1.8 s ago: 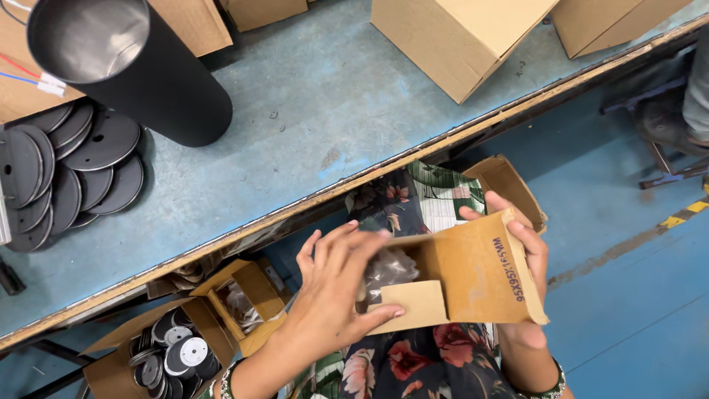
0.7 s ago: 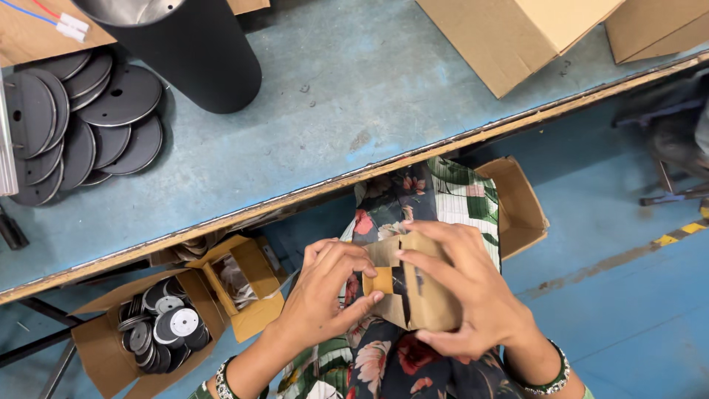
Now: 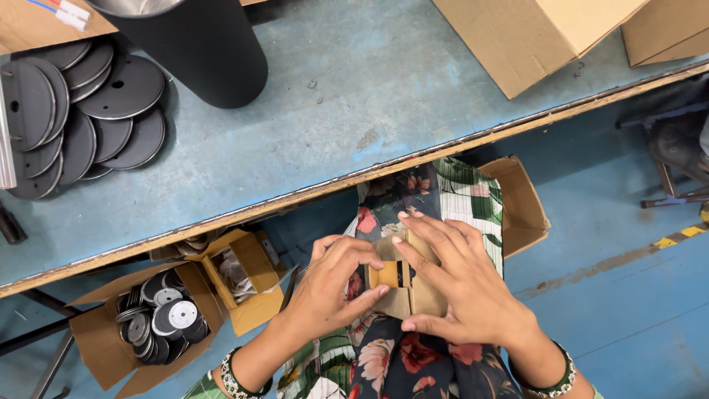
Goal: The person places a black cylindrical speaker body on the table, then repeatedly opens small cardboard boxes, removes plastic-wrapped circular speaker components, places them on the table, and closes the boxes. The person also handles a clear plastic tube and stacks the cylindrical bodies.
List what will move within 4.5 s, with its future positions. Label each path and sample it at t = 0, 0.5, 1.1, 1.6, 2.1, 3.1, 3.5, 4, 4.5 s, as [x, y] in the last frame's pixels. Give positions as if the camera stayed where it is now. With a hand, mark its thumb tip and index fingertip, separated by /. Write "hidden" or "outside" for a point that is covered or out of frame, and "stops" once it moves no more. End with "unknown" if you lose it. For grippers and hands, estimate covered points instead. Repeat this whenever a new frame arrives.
small brown cardboard box: [408, 277] [405, 278] [403, 283] [404, 283] [397, 288] [490, 251] outside outside outside
small brown cardboard box: [667, 30] [667, 30] [667, 30] [667, 30] [667, 30] [667, 30] [667, 30] [667, 30] [689, 15]
left hand: [386, 292]/[378, 262] [390, 270]/[392, 255] [395, 270]/[385, 251] [385, 270]/[383, 258] [396, 271]/[387, 247] [503, 310]/[567, 319] [511, 238]/[544, 170] [363, 160]/[338, 128] [380, 165]/[359, 133]
right hand: [400, 330]/[395, 237] [401, 341]/[394, 229] [397, 343]/[392, 235] [399, 345]/[395, 235] [398, 345]/[397, 239] [534, 329]/[590, 262] outside outside [647, 73]/outside

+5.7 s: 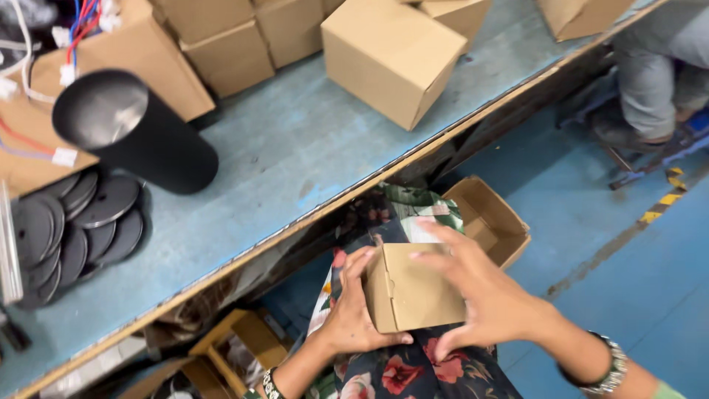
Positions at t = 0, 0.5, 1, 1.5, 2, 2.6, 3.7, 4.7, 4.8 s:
small brown cardboard box: [415, 286] [361, 288] [350, 282] [352, 287] [367, 291] [377, 278] [366, 283] [376, 271] [373, 272]
black cylindrical speaker body: hidden hidden hidden hidden hidden [366, 281] [344, 296] [378, 270] [376, 271]
left hand: [411, 343]/[372, 250] [368, 289]/[357, 248] [341, 301]/[339, 260] [355, 306]/[349, 273] [363, 305]/[356, 278] [348, 295]/[341, 272] [323, 303]/[318, 272] [378, 325]/[358, 277] [382, 335]/[362, 287]
right hand: [436, 349]/[421, 251] [374, 340]/[359, 255] [368, 338]/[348, 272] [375, 346]/[354, 282] [395, 336]/[377, 288] [463, 302]/[469, 245] [395, 337]/[384, 240] [405, 338]/[400, 244] [403, 337]/[400, 241]

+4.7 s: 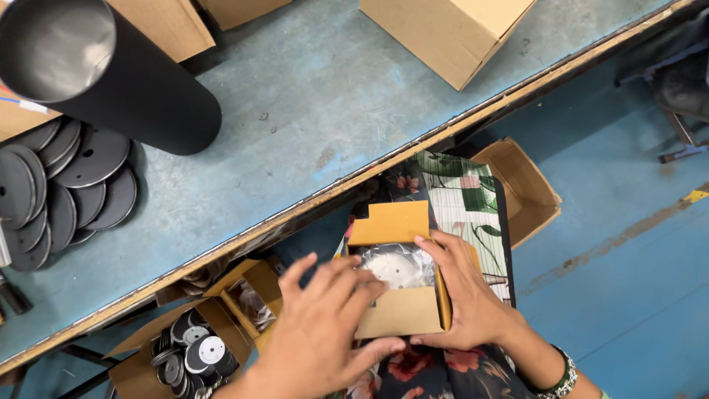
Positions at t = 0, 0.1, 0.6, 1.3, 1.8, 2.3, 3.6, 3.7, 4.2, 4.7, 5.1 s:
small brown cardboard box: [397, 279] [393, 277] [390, 287] [367, 308] [367, 300] [354, 301] [384, 292] [382, 292] [377, 294] [396, 297] [397, 287]
black cylindrical speaker body: [394, 269] [391, 269] [389, 284] [364, 302] [364, 292] [348, 292] [128, 173] [131, 171] [132, 159] stops
clear plastic bag: [394, 264] [391, 263] [389, 283] [366, 312] [367, 301] [331, 302] [367, 303] [366, 304] [386, 299] [393, 294] hidden
left hand: [391, 335]/[373, 278] [393, 343]/[375, 287] [372, 375]/[390, 363] [376, 398]/[385, 386] [371, 347]/[380, 301] [362, 340]/[348, 315] [150, 202]/[115, 198] [159, 207]/[125, 189] [380, 351]/[385, 316] [367, 320]/[370, 274] [393, 320]/[385, 263]
right hand: [414, 340]/[421, 241] [412, 339]/[421, 237] [428, 331]/[413, 242] [395, 346]/[389, 260] [392, 342]/[388, 256] [373, 343]/[373, 254] [408, 329]/[391, 263] [406, 328]/[393, 266] [398, 336]/[401, 265] [406, 353]/[442, 240] [415, 328]/[425, 240]

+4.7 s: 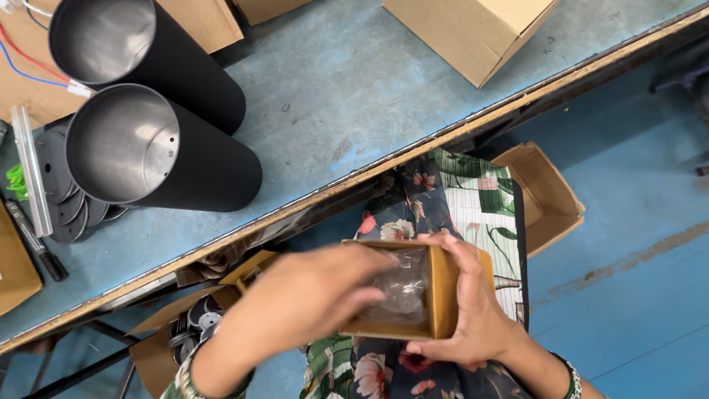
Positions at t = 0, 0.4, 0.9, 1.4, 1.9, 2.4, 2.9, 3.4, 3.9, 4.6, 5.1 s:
small brown cardboard box: [399, 290] [400, 282] [409, 265] [379, 285] [376, 288] [381, 291] [379, 287] [393, 288] outside outside outside
left hand: [370, 311]/[375, 268] [395, 313]/[389, 258] [391, 286]/[394, 267] [356, 294]/[349, 279] [363, 296]/[355, 270] [372, 282]/[375, 264] [363, 276]/[371, 264] [377, 273]/[373, 241] [329, 174]/[318, 156] [347, 185]/[336, 167] [352, 180]/[341, 165]
right hand: [409, 347]/[445, 237] [418, 323]/[430, 237] [521, 337]/[529, 235] [380, 346]/[372, 284] [379, 338]/[364, 247] [379, 339]/[368, 238] [374, 338]/[363, 228] [392, 336]/[378, 235] [673, 119]/outside [650, 3]/outside outside

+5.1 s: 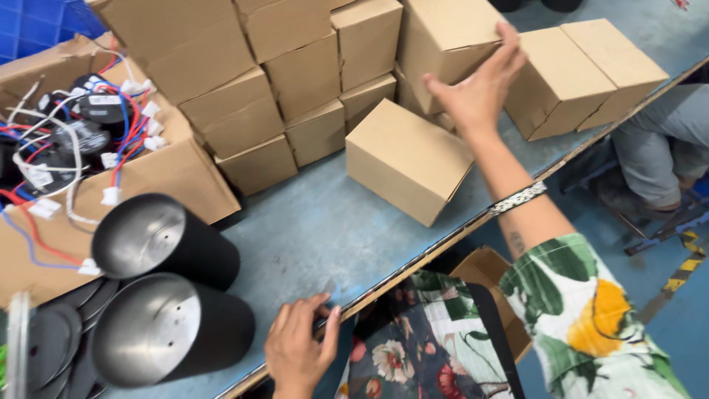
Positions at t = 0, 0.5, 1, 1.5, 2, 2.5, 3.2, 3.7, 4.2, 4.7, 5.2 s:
small brown cardboard box: [449, 47] [556, 295] outside outside outside [389, 387] [392, 388] outside outside [391, 387] outside
black cylindrical speaker body: hidden hidden hidden hidden hidden outside outside outside outside [385, 386] [381, 393]
clear plastic bag: hidden hidden hidden hidden hidden hidden hidden hidden outside [386, 384] [383, 393]
left hand: [335, 307]/[324, 295] [332, 316]/[322, 307] outside/[371, 349] outside/[358, 359] outside/[341, 398] outside outside outside/[367, 378] [355, 358]/[352, 344] outside outside
right hand: [435, 80]/[508, 25] outside/[584, 291] outside/[369, 353] outside/[363, 378] outside [468, 376]/[469, 329] outside/[399, 323] outside/[396, 342] outside/[399, 356] outside/[402, 337] outside/[394, 377]

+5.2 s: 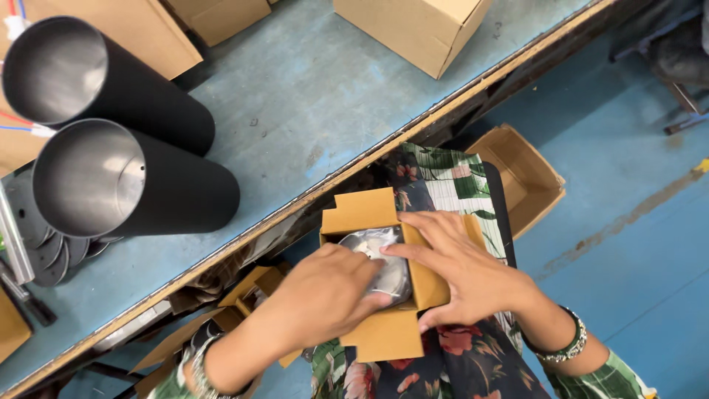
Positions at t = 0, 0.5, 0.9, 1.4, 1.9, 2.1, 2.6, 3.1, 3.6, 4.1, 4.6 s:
small brown cardboard box: [379, 272] [386, 275] [390, 280] [399, 271] [391, 299] [397, 295] [411, 277] [388, 279] [397, 280] [400, 285] [396, 269]
black cylindrical speaker body: [377, 262] [374, 268] [380, 275] [379, 261] [387, 287] [432, 270] [284, 72] [189, 58] stops
clear plastic bag: [379, 262] [377, 268] [390, 277] [384, 260] [388, 293] [388, 314] [414, 301] [396, 295] [409, 278] [409, 293] hidden
left hand: [385, 309]/[370, 284] [383, 334]/[389, 324] [368, 330]/[371, 320] [386, 327]/[387, 313] [393, 356]/[349, 233] [397, 347]/[359, 228] [372, 316]/[384, 294] [362, 308]/[359, 298] [381, 280]/[383, 275] [407, 356]/[390, 291] [385, 283]/[377, 250]
right hand: [422, 326]/[390, 247] [423, 334]/[394, 285] [442, 323]/[439, 307] [422, 300]/[423, 292] [444, 336]/[427, 326] [515, 319]/[503, 315] [316, 113]/[324, 98] [307, 164]/[278, 86] [437, 328]/[409, 221] [446, 321]/[405, 255] [588, 234]/[569, 156]

